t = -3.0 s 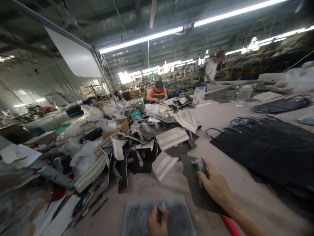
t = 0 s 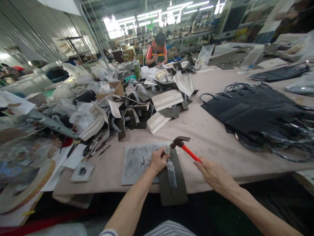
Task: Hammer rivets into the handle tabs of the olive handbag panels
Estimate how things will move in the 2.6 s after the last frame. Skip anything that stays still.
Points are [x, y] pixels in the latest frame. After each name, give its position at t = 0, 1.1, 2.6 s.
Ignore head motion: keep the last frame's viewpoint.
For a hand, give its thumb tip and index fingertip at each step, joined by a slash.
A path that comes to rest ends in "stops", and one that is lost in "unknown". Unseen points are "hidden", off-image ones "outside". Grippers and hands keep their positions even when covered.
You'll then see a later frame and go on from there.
red-handled claw hammer: [189, 151] [199, 162] [180, 149]
metal rivet punch: [166, 151] [158, 143] [164, 150]
left hand: [168, 155]/[170, 154] [164, 145]/[163, 142] [167, 152]/[169, 151]
right hand: [196, 163]/[199, 170] [169, 162]/[172, 162] [188, 154]/[193, 159]

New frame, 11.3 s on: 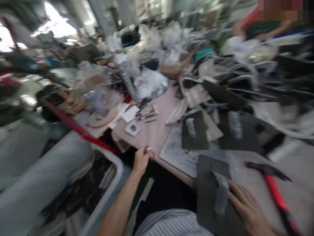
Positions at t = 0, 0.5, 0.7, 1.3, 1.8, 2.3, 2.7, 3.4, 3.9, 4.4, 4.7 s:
red-handled claw hammer: [275, 192] [275, 192] [275, 192] [275, 192] [283, 198] outside outside [287, 191] [305, 212] stops
metal rivet punch: [148, 150] [222, 151] [230, 152] [227, 152] [228, 151] [229, 156] [230, 158] [230, 159] [232, 151] [230, 150] [227, 151]
olive handbag panel with handle: [217, 193] [228, 196] [235, 194] [235, 194] [235, 194] [235, 194] [235, 194] [235, 194] [226, 186] [233, 184] [236, 186]
left hand: [156, 150]/[154, 147] [236, 159]/[228, 150] [244, 162]/[236, 154] [239, 157]/[232, 152] [239, 159]/[235, 155] [237, 164]/[240, 163] [236, 165]/[239, 164] [236, 166]/[239, 165] [248, 160]/[241, 156] [244, 160]/[240, 154] [239, 158]/[236, 153]
right hand: [225, 203]/[217, 186] [225, 200]/[225, 180] [229, 196]/[229, 179] [252, 203]/[235, 180] [294, 215]/[292, 212] outside/[313, 217] outside [288, 202]/[285, 209] [233, 190]/[230, 186] [229, 181]/[232, 182] [236, 178]/[240, 177]

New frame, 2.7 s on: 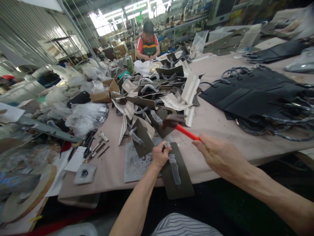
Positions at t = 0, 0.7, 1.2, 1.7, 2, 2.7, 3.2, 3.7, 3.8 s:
red-handled claw hammer: [186, 132] [197, 144] [203, 151] [203, 151] [203, 151] [199, 145] [196, 135] [211, 124] [186, 144]
metal rivet punch: [166, 145] [167, 145] [162, 141] [161, 141] [162, 141] [163, 140] [168, 143] stops
olive handbag panel with handle: [177, 171] [177, 171] [170, 170] [174, 164] [175, 164] stops
left hand: [170, 148]/[171, 146] [170, 149]/[171, 147] [169, 142]/[166, 141] [167, 143]/[165, 140] [168, 142]/[166, 140] [169, 142]/[167, 141] [171, 146]/[172, 144] stops
right hand: [193, 143]/[200, 149] [199, 150]/[202, 154] [176, 168]/[173, 167] [172, 163]/[175, 162] [172, 159]/[175, 155] [203, 152]/[205, 153] [197, 147]/[200, 155] [203, 138]/[204, 145] [192, 151]/[199, 156]

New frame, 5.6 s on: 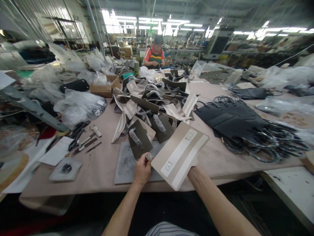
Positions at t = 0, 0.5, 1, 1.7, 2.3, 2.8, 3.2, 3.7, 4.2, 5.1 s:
red-handled claw hammer: hidden [192, 162] [192, 162] [192, 162] [192, 162] [191, 156] [193, 162] [190, 154] [188, 155] [198, 163]
metal rivet punch: [148, 157] hidden hidden [145, 155] [162, 146] [162, 146] [165, 147] [165, 151] [166, 150] [159, 137]
olive handbag panel with handle: [138, 138] [138, 138] [137, 138] [168, 165] [167, 175] [169, 175] [169, 175] [169, 175] [169, 175] [170, 163]

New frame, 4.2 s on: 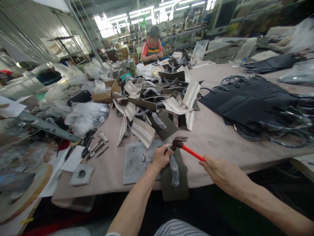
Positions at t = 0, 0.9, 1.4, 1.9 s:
red-handled claw hammer: [191, 152] [202, 160] stops
metal rivet punch: [169, 149] [156, 139] [159, 146] [164, 147]
olive handbag panel with handle: [174, 173] [173, 162] [177, 174] [174, 175]
left hand: [171, 153]/[173, 151] [164, 141]/[162, 139] [166, 147]/[164, 145] [169, 149]/[166, 147]
right hand: [200, 164]/[206, 169] [179, 161]/[177, 160] [177, 166]/[178, 157] [176, 167]/[180, 158]

